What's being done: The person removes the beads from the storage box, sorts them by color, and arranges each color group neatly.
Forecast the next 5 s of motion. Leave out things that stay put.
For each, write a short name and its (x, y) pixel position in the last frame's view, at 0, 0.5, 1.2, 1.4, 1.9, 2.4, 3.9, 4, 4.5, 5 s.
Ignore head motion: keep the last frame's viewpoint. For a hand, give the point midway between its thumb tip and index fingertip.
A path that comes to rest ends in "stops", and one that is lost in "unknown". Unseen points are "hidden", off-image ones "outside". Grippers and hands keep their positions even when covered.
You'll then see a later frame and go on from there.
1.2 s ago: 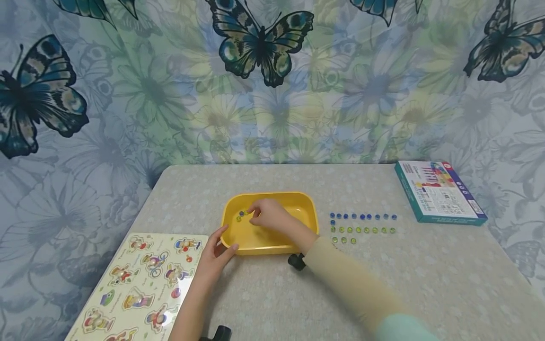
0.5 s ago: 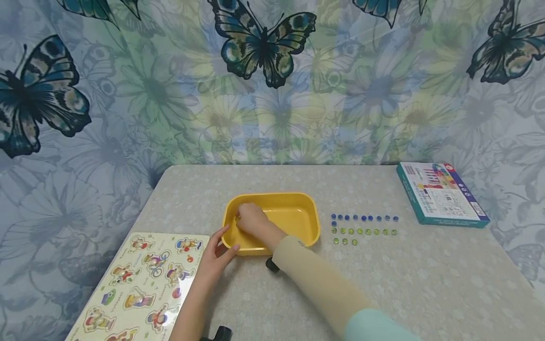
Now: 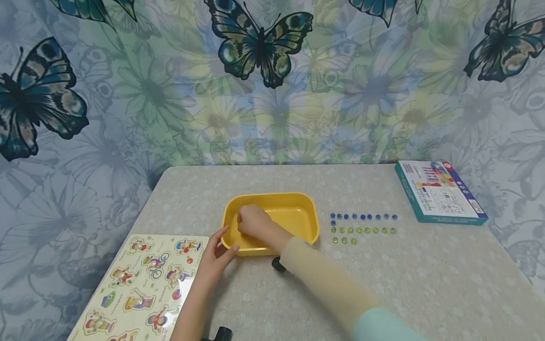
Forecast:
green glass bead: (259, 217) (277, 214) (366, 226) (363, 235) (362, 240) stops
green glass bead: hidden (247, 213) (247, 213) (247, 213) (247, 213) (247, 213) (247, 213) (247, 213) (247, 214) (261, 211)
right hand: (234, 225) (270, 217) (358, 228) (357, 238) (355, 242) (349, 224) (241, 213) (240, 214) (241, 218) (256, 216)

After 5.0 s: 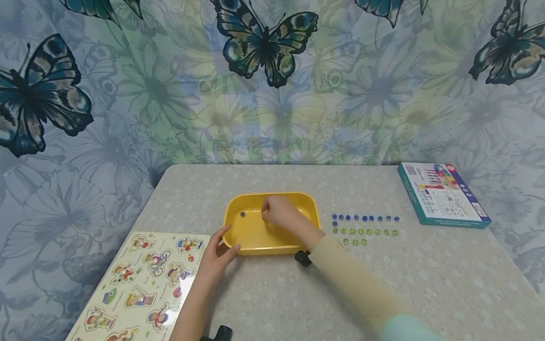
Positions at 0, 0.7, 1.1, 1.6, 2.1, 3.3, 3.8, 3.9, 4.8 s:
green glass bead: (263, 210) (369, 233) (371, 240) stops
blue glass bead: (243, 214) (243, 214) (243, 214) (243, 214) (243, 214) hidden (268, 214) (287, 209) (342, 223)
right hand: (258, 215) (361, 234) (363, 242) (347, 225) (271, 215) (237, 222) (261, 217) (280, 211) (336, 224)

